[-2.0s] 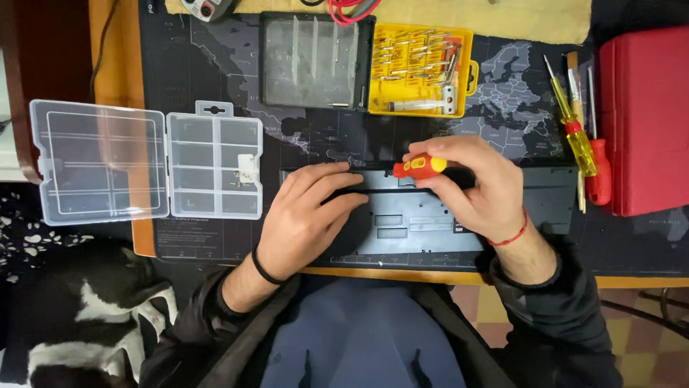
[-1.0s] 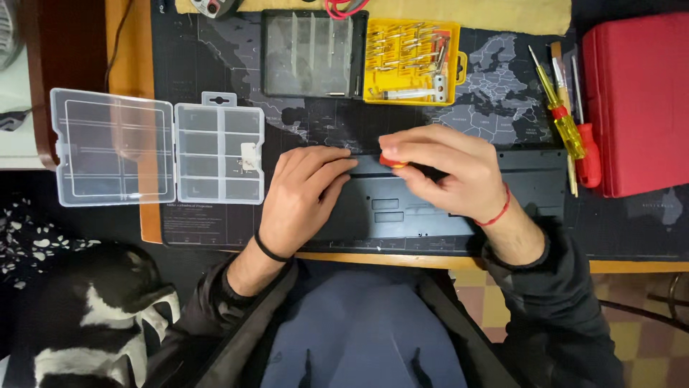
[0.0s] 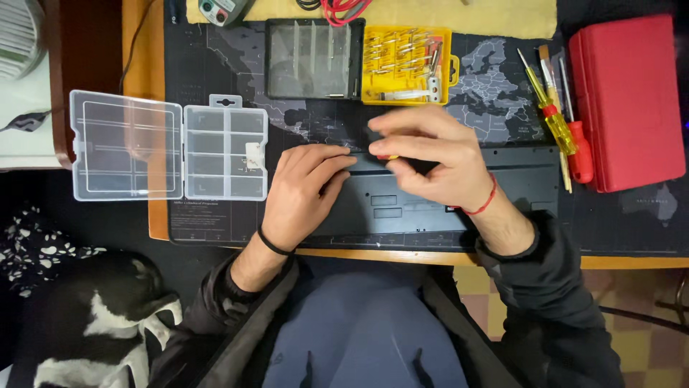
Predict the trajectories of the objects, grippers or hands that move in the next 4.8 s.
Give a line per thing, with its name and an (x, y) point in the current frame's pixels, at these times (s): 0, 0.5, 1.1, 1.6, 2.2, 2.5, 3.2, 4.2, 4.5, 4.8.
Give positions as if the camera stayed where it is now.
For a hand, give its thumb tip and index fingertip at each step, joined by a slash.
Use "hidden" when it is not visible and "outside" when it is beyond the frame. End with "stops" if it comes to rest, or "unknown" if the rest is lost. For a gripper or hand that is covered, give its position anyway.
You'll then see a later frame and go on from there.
red and yellow precision screwdriver: (388, 156) (387, 152) (387, 152) (392, 152) (392, 151) (393, 151) (398, 141) (404, 135) stops
left hand: (345, 163)/(352, 156) (348, 170)/(353, 162) (344, 170)/(351, 165) (346, 170)/(352, 165) (347, 173)/(353, 166) (347, 172)/(353, 166) (348, 173)/(353, 166) (359, 175)/(364, 149) stops
right hand: (383, 154)/(373, 146) (373, 158)/(375, 144) (388, 151)/(379, 135) (395, 146)/(379, 136) (391, 149)/(391, 133) (387, 155)/(383, 132) (395, 143)/(396, 118) (401, 139)/(408, 109) (396, 142)/(402, 115) (398, 143)/(403, 115)

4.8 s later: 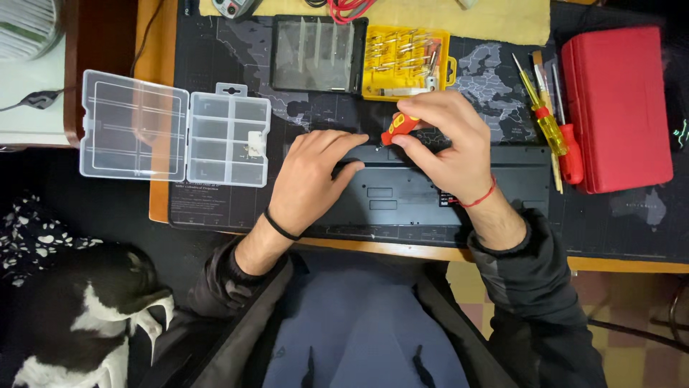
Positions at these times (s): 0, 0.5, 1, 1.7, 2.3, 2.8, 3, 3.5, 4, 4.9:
red and yellow precision screwdriver: (401, 124) (412, 121) (411, 124) (390, 130) (378, 133) (410, 111) (444, 107) (516, 115) (492, 119) (469, 123)
tiny metal screw: hidden (375, 148) (373, 153) (247, 150) hidden hidden hidden hidden hidden hidden
left hand: (358, 165)/(364, 138) (367, 162)/(372, 138) (370, 161)/(371, 149) (250, 149)/(243, 150) (222, 127)/(220, 133) (274, 152)/(271, 139) (348, 193)/(353, 180) (420, 215)/(433, 157) (384, 166)/(395, 146) (385, 155)/(398, 145)
right hand: (396, 131)/(401, 102) (413, 124)/(428, 87) (410, 130)/(430, 91) (395, 135)/(410, 103) (384, 142)/(397, 109) (414, 121)/(440, 88) (451, 119)/(483, 80) (508, 124)/(533, 87) (489, 128)/(505, 93) (466, 131)/(490, 103)

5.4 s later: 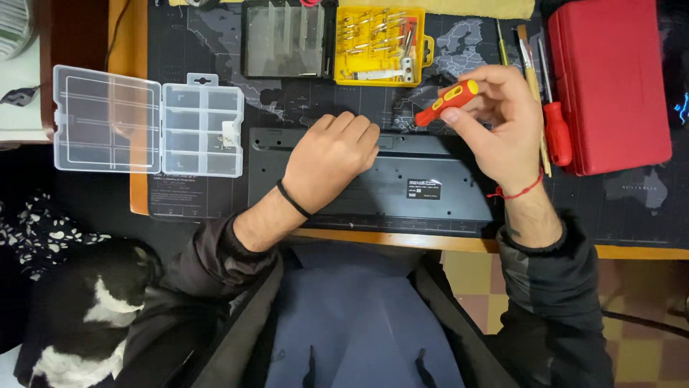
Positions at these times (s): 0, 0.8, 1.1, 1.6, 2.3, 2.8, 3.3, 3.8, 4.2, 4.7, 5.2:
red and yellow precision screwdriver: (445, 105) (443, 112) (435, 130) (411, 180) (394, 183) (389, 173) (396, 171) (380, 171) (397, 166) (448, 126) (454, 122)
small black battery cover: (384, 142) (384, 142) (384, 142) (384, 142) (384, 142) (384, 142) (377, 144) (376, 98) (376, 98) (376, 98) hidden
left hand: (369, 137)/(363, 146) (353, 159)/(357, 128) (352, 154)/(353, 128) (350, 155)/(349, 128) (352, 154)/(350, 129) (352, 154)/(349, 128) (352, 157)/(347, 130) (352, 156)/(348, 131) (350, 155)/(350, 124) (342, 147)/(343, 125) (377, 104)/(381, 98)
right hand: (443, 110)/(464, 81) (445, 117)/(455, 87) (428, 144)/(445, 114) (401, 189)/(404, 168) (389, 187)/(387, 181) (391, 191)/(386, 191) (396, 171)/(389, 169) (376, 192)/(372, 191) (403, 186)/(393, 186) (443, 129)/(446, 121) (451, 129)/(455, 117)

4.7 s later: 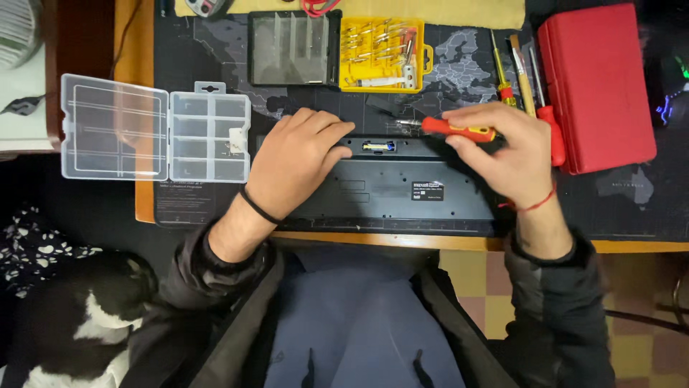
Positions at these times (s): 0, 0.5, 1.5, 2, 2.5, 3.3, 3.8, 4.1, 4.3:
red and yellow precision screwdriver: (452, 129) (457, 125) (459, 121) (464, 116) (454, 118) (349, 125) (357, 123) (359, 120) (370, 111)
small black battery cover: (380, 105) hidden hidden hidden (347, 169) (209, 105) (226, 103) (225, 97) (225, 97)
left hand: (348, 151)/(349, 130) (379, 110)/(382, 104) (370, 122)/(371, 117) (353, 123)/(353, 129) (319, 162)/(328, 169) (187, 95)/(199, 94) (200, 96)/(227, 77) (184, 89)/(203, 56) (182, 78)/(185, 48)
right hand: (448, 132)/(450, 124) (453, 132)/(458, 121) (457, 126)/(460, 119) (462, 120)/(467, 113) (454, 123)/(461, 115) (350, 129)/(352, 122) (356, 127)/(359, 119) (359, 124)/(361, 116) (369, 116)/(376, 108)

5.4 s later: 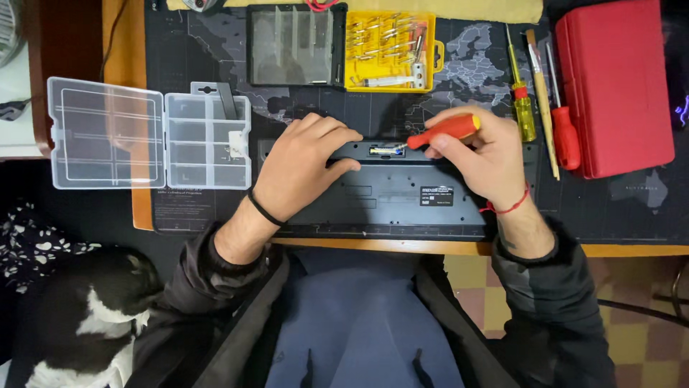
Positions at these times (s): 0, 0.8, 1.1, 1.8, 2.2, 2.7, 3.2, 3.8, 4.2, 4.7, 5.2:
red and yellow precision screwdriver: (440, 133) (414, 127) (411, 128) (420, 133) (386, 151) (380, 174) stops
left hand: (353, 166)/(359, 138) (356, 165)/(358, 141) (358, 166)/(360, 139) (354, 149)/(354, 123) (349, 140)/(352, 132) (342, 165)/(343, 141) (343, 155)/(347, 140) (359, 199)/(341, 199) (346, 167)/(344, 161) (340, 160)/(341, 138) (341, 161)/(339, 140)
right hand: (432, 136)/(430, 124) (396, 132)/(394, 126) (391, 133)/(390, 124) (410, 135)/(402, 120) (377, 164)/(390, 143) (386, 179)/(385, 168) (386, 185)/(386, 164) (418, 149)/(409, 147) (413, 139)/(405, 138) (374, 152)/(378, 150) (374, 151)/(384, 154)

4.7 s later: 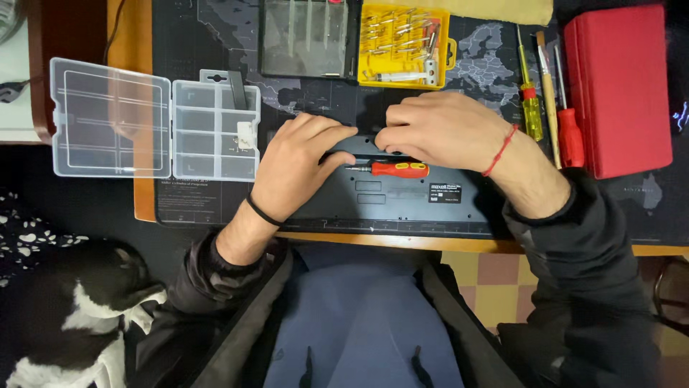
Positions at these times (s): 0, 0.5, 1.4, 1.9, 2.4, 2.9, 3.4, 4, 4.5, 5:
white and blue battery: hidden hidden hidden (407, 145) (391, 155) (374, 163) (199, 94) (217, 104) (214, 103) hidden
left hand: (353, 154)/(355, 132) (354, 156)/(352, 134) (355, 155)/(352, 133) (354, 155)/(356, 131) (382, 167)/(383, 142) (372, 165)/(374, 148) (200, 103)/(191, 87) (213, 95)/(209, 100) (202, 84)/(212, 89) (240, 108)/(241, 102)
right hand: (387, 148)/(391, 146) (387, 147)/(396, 150) (389, 149)/(389, 148) (403, 138)/(388, 136) (407, 153)/(405, 140) (389, 173)/(393, 151) (407, 152)/(411, 152) (425, 138)/(427, 136) (421, 137)/(423, 132) (412, 155)/(414, 150)

